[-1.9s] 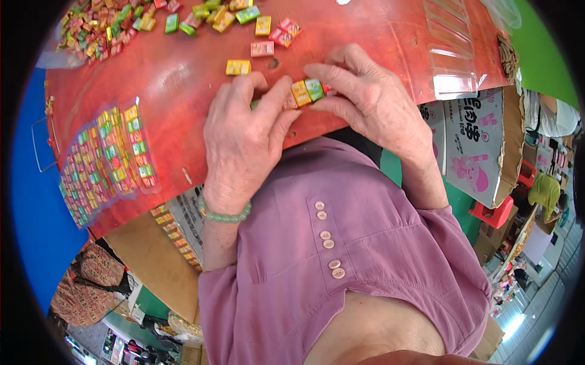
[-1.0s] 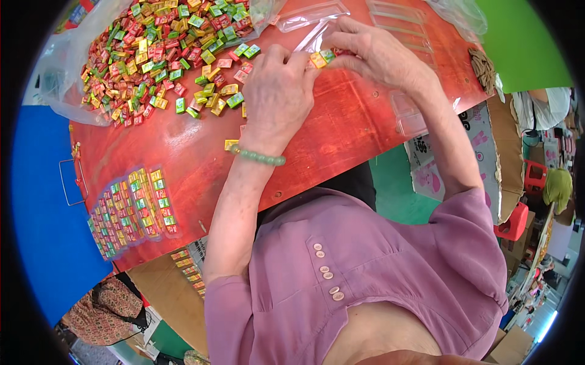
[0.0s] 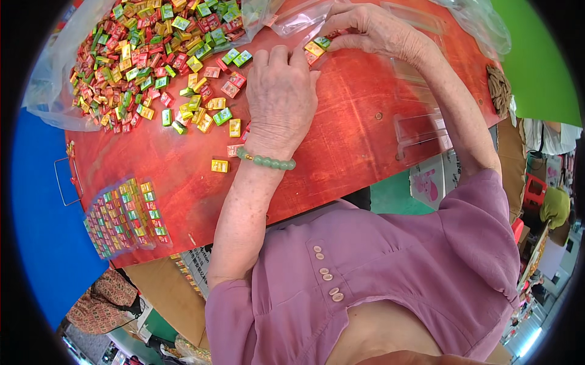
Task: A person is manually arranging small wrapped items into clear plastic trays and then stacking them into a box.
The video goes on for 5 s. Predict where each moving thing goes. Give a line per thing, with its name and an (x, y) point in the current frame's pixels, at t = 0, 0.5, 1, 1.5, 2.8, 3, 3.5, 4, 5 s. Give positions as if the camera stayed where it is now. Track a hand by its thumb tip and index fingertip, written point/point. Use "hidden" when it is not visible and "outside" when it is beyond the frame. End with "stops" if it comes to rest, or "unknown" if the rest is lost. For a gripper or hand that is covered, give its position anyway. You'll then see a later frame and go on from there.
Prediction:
row of wrapped candies: (313, 50) (319, 84) (322, 98) (315, 102) (152, 204) (154, 202) (151, 203) (150, 205) (154, 213)
clear plastic tray: (313, 48) (319, 80) (322, 94) (316, 97) (152, 204) (154, 203) (151, 204) (150, 205) (155, 213)
left hand: (312, 76)/(299, 56) (309, 108)/(305, 85) (323, 140)/(314, 91) (324, 127)/(313, 90) (169, 204)/(152, 196) (171, 202)/(154, 194) (172, 200)/(153, 197) (176, 200)/(157, 197) (174, 230)/(140, 242)
right hand: (335, 52)/(319, 40) (344, 80)/(339, 63) (341, 139)/(334, 81) (336, 144)/(335, 86) (304, 198)/(290, 173) (302, 198)/(287, 174) unknown

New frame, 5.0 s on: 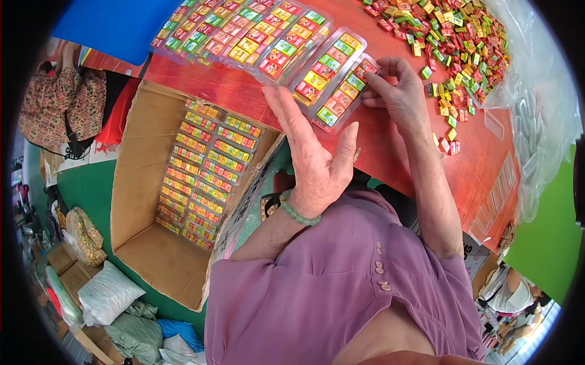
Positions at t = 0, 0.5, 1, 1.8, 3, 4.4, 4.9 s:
candy-filled plastic tray: (327, 68) (320, 66) (313, 60) stops
green wrapped candy: hidden hidden hidden hidden hidden (418, 134) (409, 147)
red wrapped candy: (458, 146) (458, 146) (458, 146) (458, 146) (458, 146) (452, 164) (450, 176)
left hand: (355, 129)/(276, 88) (350, 141)/(280, 92) (340, 136)/(276, 89) (342, 136)/(277, 88) (427, 114)/(440, 92) (413, 144)/(425, 129) (402, 152)/(412, 137)
right hand: (365, 71)/(373, 64) (349, 68)/(362, 37) (336, 67)/(349, 42) (338, 61)/(348, 37) (452, 136)/(454, 122) (445, 168)/(452, 154) (442, 180)/(449, 165)

